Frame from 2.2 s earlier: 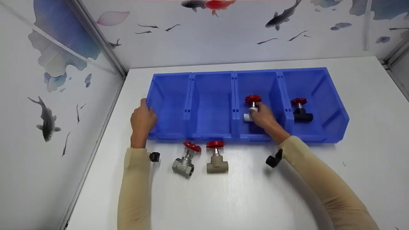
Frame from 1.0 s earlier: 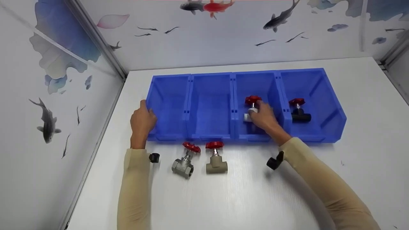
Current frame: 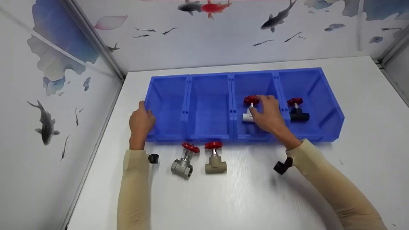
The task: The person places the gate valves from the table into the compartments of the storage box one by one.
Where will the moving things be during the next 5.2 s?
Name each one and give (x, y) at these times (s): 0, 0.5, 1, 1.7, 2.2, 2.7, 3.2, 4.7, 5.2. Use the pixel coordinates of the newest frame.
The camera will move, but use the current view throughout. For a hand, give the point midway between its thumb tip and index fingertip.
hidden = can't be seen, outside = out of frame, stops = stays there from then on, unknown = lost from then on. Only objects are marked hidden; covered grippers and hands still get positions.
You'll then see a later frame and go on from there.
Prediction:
left hand: (151, 107) (151, 107) (151, 107) (151, 107) (151, 106) (150, 105) (150, 109) (192, 140) (204, 151)
right hand: (255, 103) (269, 96) (280, 95) (283, 98) stops

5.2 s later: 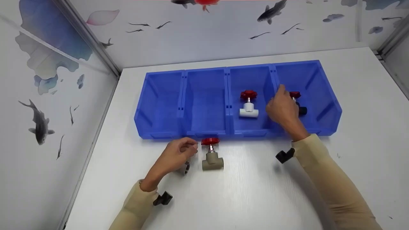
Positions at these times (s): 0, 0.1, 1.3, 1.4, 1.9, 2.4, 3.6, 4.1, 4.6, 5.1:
left hand: (201, 147) (203, 148) (216, 153) (218, 154) (220, 153) (221, 153) (218, 152) (218, 154) (217, 150) (216, 147)

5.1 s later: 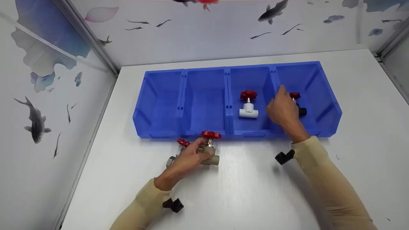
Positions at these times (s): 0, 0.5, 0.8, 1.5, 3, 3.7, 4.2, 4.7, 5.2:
tan gate valve with red handwheel: (209, 150) (209, 145) (208, 140) (209, 124) (210, 107) stops
left hand: (215, 148) (215, 143) (214, 137) (215, 120) (215, 105) stops

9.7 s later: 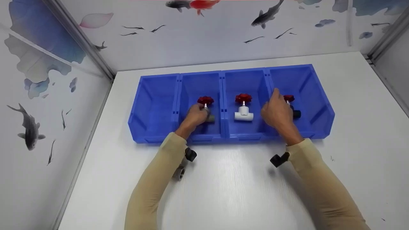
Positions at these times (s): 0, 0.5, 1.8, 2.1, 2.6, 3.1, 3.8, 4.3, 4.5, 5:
left hand: (209, 108) (209, 109) (206, 109) (206, 112) (204, 120) (191, 131) (179, 141) (177, 146) (176, 148) (178, 150)

